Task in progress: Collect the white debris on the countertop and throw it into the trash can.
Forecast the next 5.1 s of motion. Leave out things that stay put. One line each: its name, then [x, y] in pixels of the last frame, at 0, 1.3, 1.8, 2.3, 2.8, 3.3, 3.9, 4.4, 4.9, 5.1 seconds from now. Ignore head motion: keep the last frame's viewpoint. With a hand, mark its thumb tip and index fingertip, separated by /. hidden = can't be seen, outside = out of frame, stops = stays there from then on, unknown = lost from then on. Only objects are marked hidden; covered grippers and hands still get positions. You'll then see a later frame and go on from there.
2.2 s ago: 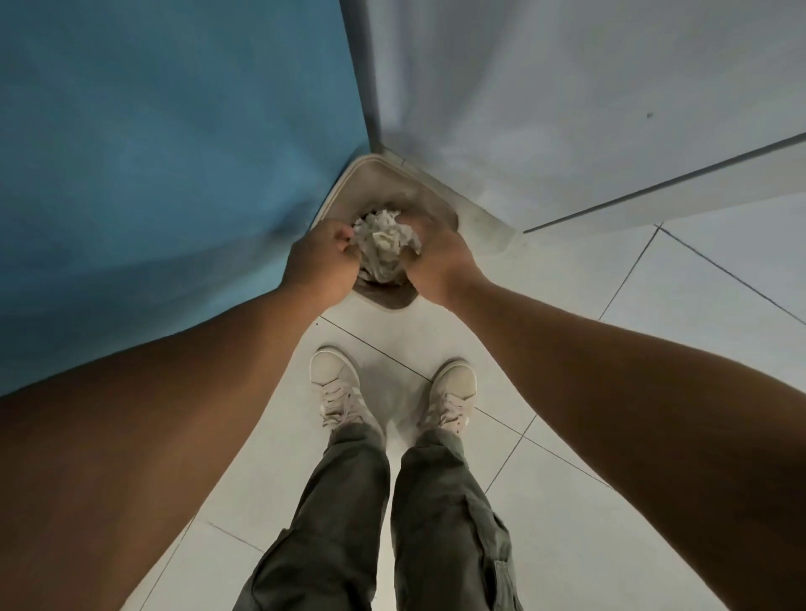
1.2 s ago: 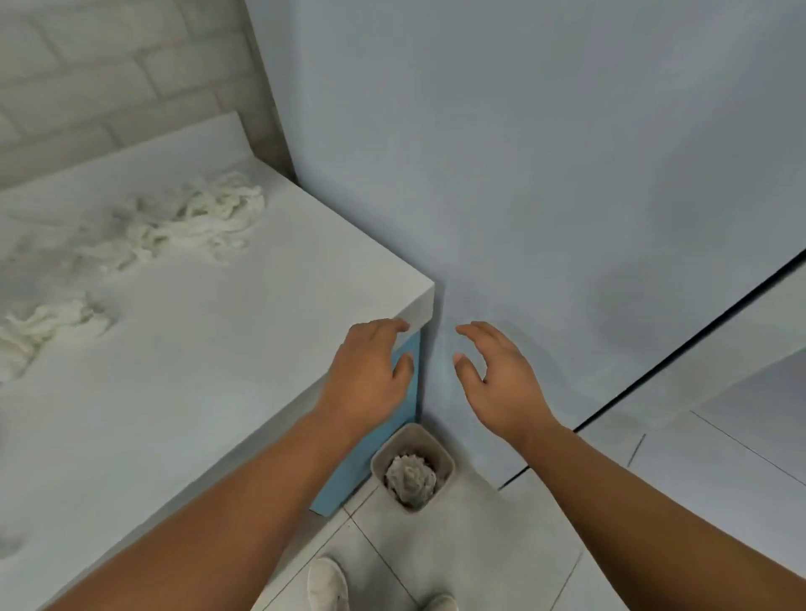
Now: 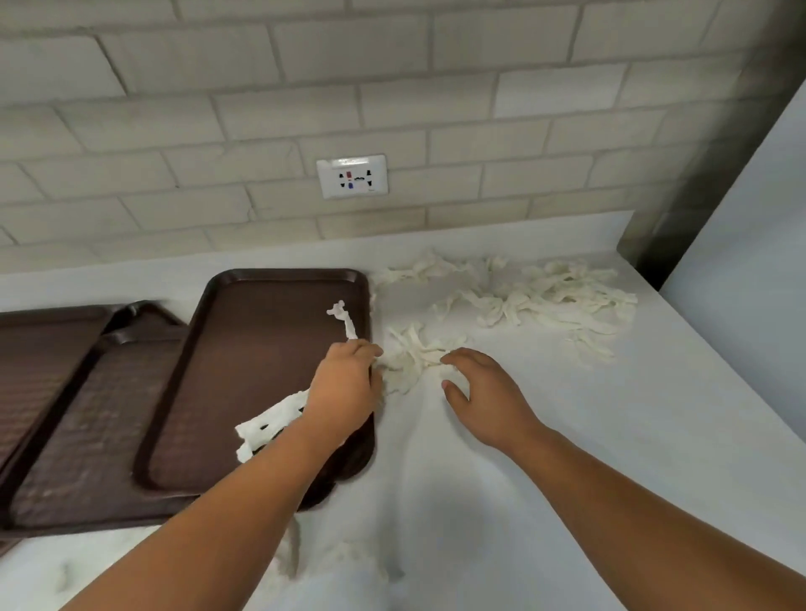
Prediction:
small white tissue strip: [343, 320] [335, 380] hidden hidden hidden hidden outside hidden hidden hidden
white tissue scrap: [435, 355] [452, 297] [612, 369] hidden hidden hidden hidden outside outside hidden
left hand: [375, 372]/[377, 355] [382, 293]/[357, 324] [565, 354]/[540, 391] outside outside outside outside outside outside outside
right hand: [446, 382]/[442, 359] [428, 284]/[443, 303] [600, 365]/[614, 378] outside outside outside outside outside outside outside

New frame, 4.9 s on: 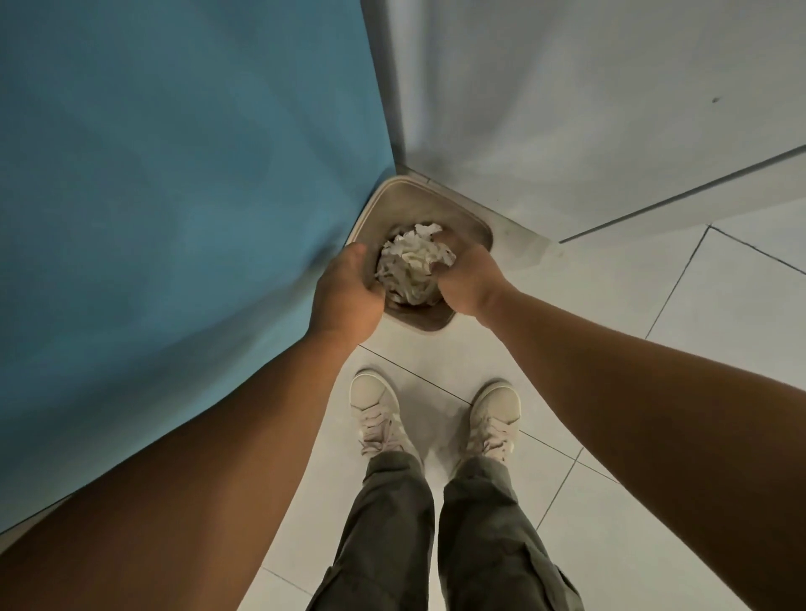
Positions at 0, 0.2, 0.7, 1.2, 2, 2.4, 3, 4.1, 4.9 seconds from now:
left hand: [375, 283]/[371, 255] [397, 276]/[393, 235] unknown
right hand: [434, 267]/[432, 236] [456, 282]/[449, 250] unknown

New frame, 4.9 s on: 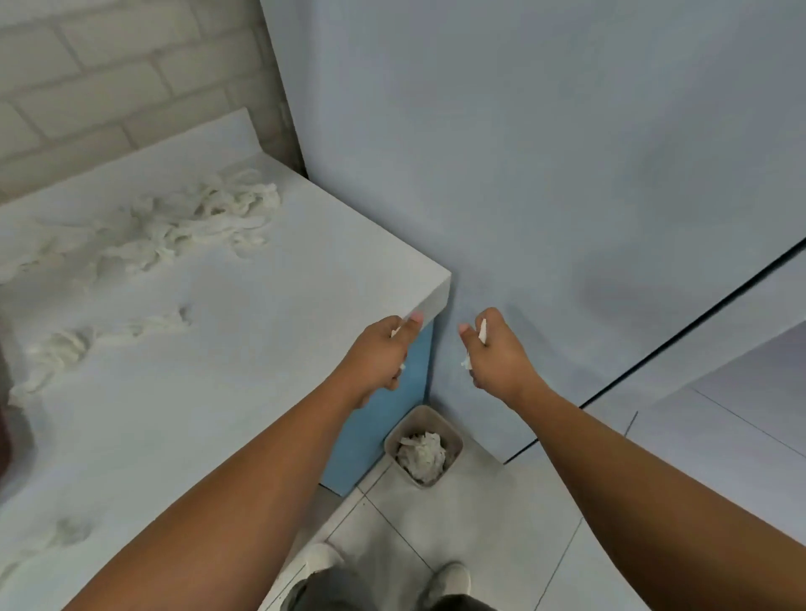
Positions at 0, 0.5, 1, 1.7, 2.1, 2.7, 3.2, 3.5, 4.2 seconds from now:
white tissue scrap: [398, 335] [427, 411] [417, 432] [413, 439] [410, 440] hidden hidden hidden hidden
white tissue scrap: [481, 334] [484, 405] [469, 430] [455, 452] [430, 441] hidden hidden hidden hidden
left hand: [417, 312]/[412, 341] [442, 399]/[439, 421] [425, 428]/[421, 448] [417, 443]/[416, 433] [411, 441]/[409, 433] [437, 417]/[439, 407] [461, 367]/[454, 340] [405, 322]/[396, 292] [22, 408]/[14, 378]
right hand: [460, 323]/[472, 335] [465, 390]/[485, 419] [460, 431]/[464, 450] [458, 454]/[451, 450] [428, 442]/[428, 436] [457, 431]/[463, 418] [489, 367]/[493, 343] [437, 330]/[435, 300] [120, 383]/[118, 351]

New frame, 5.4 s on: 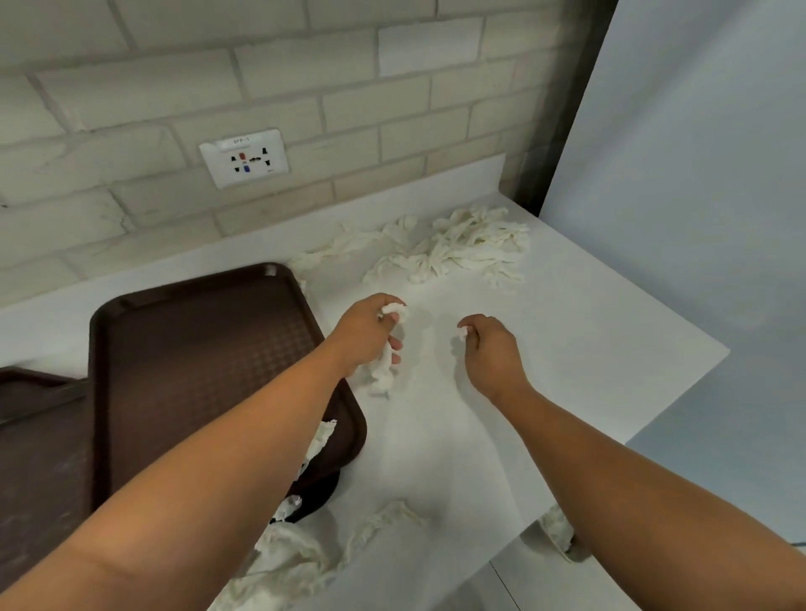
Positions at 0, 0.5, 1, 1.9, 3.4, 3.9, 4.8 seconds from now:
crumpled white tissue strip: [384, 357] [517, 392] [731, 464] [640, 525] [559, 505] hidden hidden
short white tissue strip: [462, 333] hidden hidden [703, 530] [601, 524] hidden hidden
left hand: [395, 312]/[405, 312] [558, 312]/[542, 343] [769, 385]/[760, 418] [663, 476]/[653, 493] [555, 511]/[558, 502] [588, 504]/[588, 495] [799, 395]/[789, 359]
right hand: [474, 332]/[460, 329] [602, 335]/[638, 378] outside [717, 531]/[698, 528] [600, 524]/[594, 513] [622, 533]/[620, 518] outside

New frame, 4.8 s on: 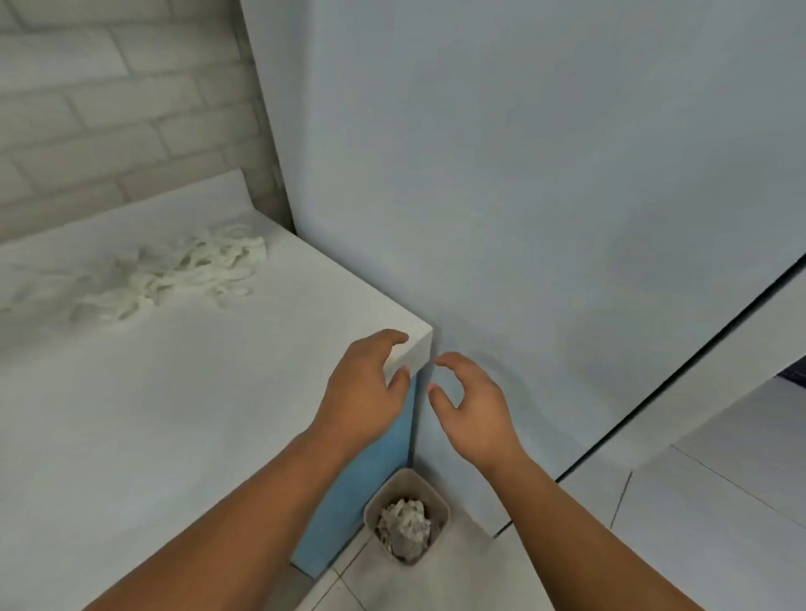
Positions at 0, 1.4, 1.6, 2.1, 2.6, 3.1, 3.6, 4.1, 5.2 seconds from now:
long white tissue strip: hidden outside outside outside outside outside [128, 433] [382, 428] [403, 518]
thin twisted white tissue strip: hidden outside outside outside outside [15, 531] [258, 432] hidden [455, 523]
left hand: [407, 364]/[404, 331] outside outside outside outside outside [153, 419]/[143, 434] [389, 416]/[400, 426] [405, 528]/[403, 531]
right hand: [433, 388]/[433, 361] outside outside outside outside [11, 524]/[12, 559] [225, 417]/[250, 441] [458, 425]/[479, 483] [454, 523]/[449, 533]

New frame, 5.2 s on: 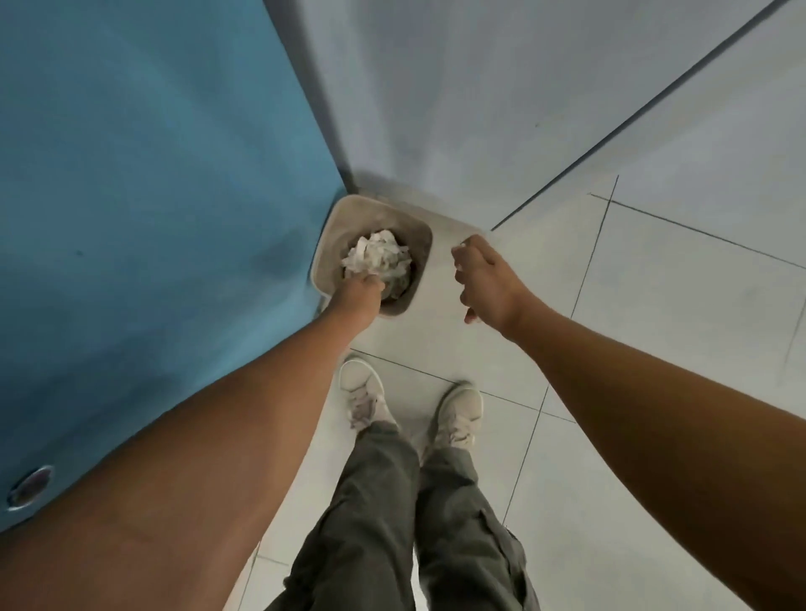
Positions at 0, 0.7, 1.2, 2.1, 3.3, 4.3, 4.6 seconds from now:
long white tissue strip: [368, 272] [359, 275] [349, 276] hidden hidden hidden hidden
thin twisted white tissue strip: [458, 248] [425, 275] [386, 265] hidden hidden hidden hidden
left hand: [376, 283]/[376, 286] [356, 285]/[360, 280] [343, 289]/[341, 274] [286, 78]/outside unknown
right hand: [457, 248]/[453, 267] [424, 261]/[409, 253] [394, 260]/[391, 233] [478, 147]/outside unknown

